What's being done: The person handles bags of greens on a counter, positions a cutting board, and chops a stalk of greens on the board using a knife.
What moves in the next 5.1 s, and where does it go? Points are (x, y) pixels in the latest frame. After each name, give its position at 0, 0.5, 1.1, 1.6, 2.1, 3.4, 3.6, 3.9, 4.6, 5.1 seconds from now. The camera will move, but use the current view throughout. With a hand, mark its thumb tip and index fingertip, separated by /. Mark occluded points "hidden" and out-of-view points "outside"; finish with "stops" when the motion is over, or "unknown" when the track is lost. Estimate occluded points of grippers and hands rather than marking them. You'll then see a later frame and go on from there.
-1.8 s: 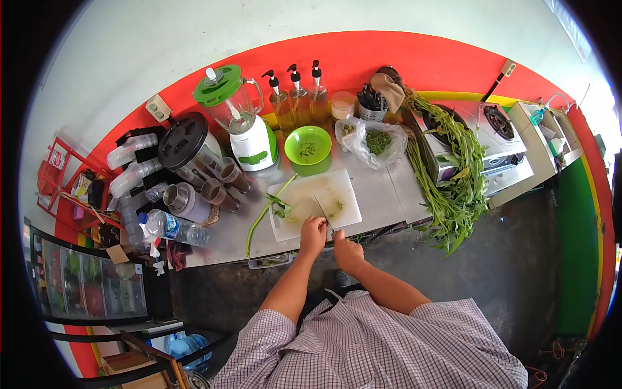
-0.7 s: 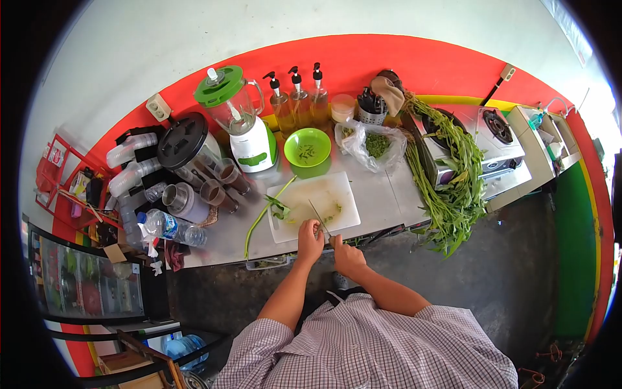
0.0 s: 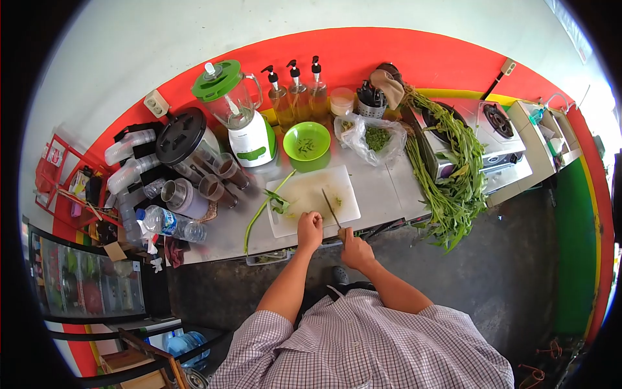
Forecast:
kitchen knife with wooden handle: (333, 214) (325, 221) (323, 217) (322, 216) (322, 216) (320, 218) (323, 217) (341, 208) stops
left hand: (320, 220)/(319, 219) (320, 221)/(319, 218) (319, 221)/(318, 218) (319, 222)/(318, 219) (319, 222)/(319, 220) (316, 223)/(314, 222) (314, 224)/(311, 224) (315, 224)/(311, 225) (315, 224)/(309, 225) (289, 220)/(285, 214)
right hand: (345, 251)/(349, 233) (340, 255)/(343, 240) (340, 253)/(343, 236) (339, 248)/(341, 233) (341, 251)/(342, 231) (335, 253)/(340, 234) (338, 252)/(342, 235) (347, 242)/(354, 228) stops

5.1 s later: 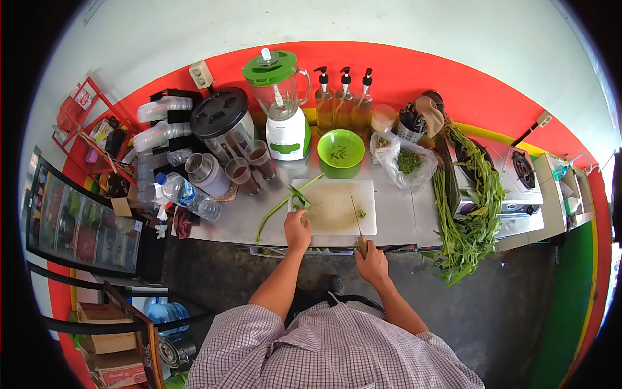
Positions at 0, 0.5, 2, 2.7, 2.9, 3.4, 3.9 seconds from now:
short leafy stalk piece: (302, 202) (303, 208) (344, 223) (348, 226) (344, 223) stops
left hand: (307, 221)/(305, 214) (302, 217)/(299, 210) (307, 222)/(305, 217) (348, 229)/(348, 224) (344, 230)/(341, 217) (316, 229)/(315, 225) (338, 229)/(339, 223)

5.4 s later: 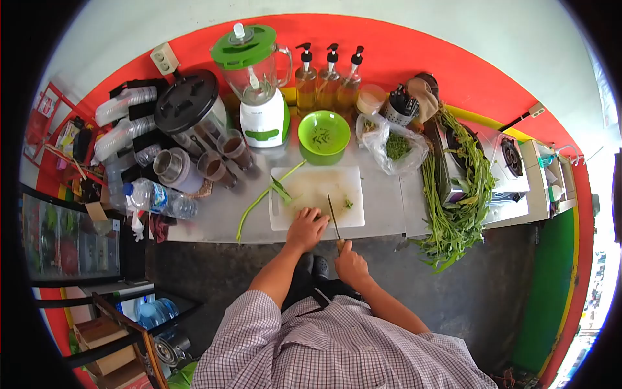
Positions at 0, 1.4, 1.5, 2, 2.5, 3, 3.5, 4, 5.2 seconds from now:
kitchen knife with wooden handle: (335, 223) (329, 216) (331, 212) (329, 212) (328, 219) stops

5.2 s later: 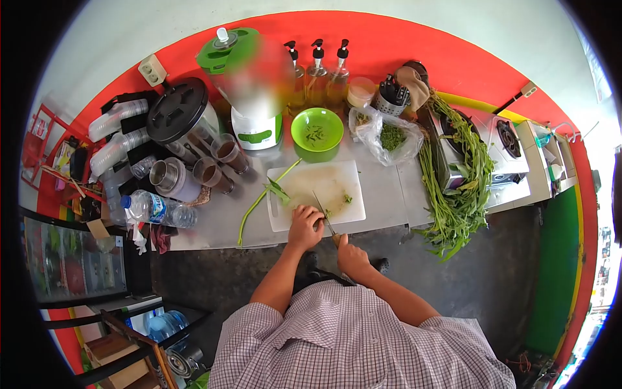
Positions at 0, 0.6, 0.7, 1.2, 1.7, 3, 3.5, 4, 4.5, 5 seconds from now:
kitchen knife with wooden handle: (327, 218) (323, 211) (325, 214) (326, 218) (324, 218) (322, 219) (345, 204) (335, 217) (347, 208) (335, 207)
short green leaf piece: hidden hidden hidden hidden (277, 192) (277, 192) (277, 192) (276, 193) (324, 210) (323, 218)
left hand: (321, 222)/(322, 218) (322, 223)/(323, 219) (321, 223)/(322, 219) (321, 223)/(321, 219) (321, 224)/(320, 220) (319, 224)/(319, 221) (313, 205)/(312, 202) (281, 189)/(280, 188) (329, 216)/(327, 208) (324, 222)/(324, 215)
right hand: (343, 254)/(347, 240) (344, 248)/(346, 232) (345, 251)/(348, 235) (345, 255)/(348, 239) (343, 253)/(346, 242) (341, 253)/(344, 242) (356, 240)/(362, 229) (354, 251)/(359, 238) (355, 245)/(364, 234) (340, 244)/(350, 232)

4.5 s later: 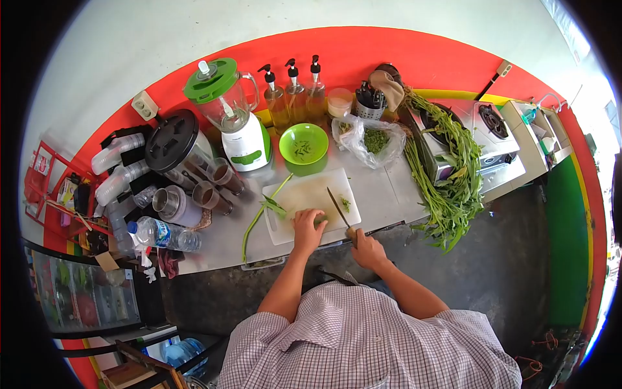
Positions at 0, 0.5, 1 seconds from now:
left hand: (325, 223)/(322, 216) (321, 230)/(320, 223) (289, 223)/(289, 223)
right hand: (354, 248)/(361, 236) (339, 249)/(347, 237) (343, 254)/(351, 243)

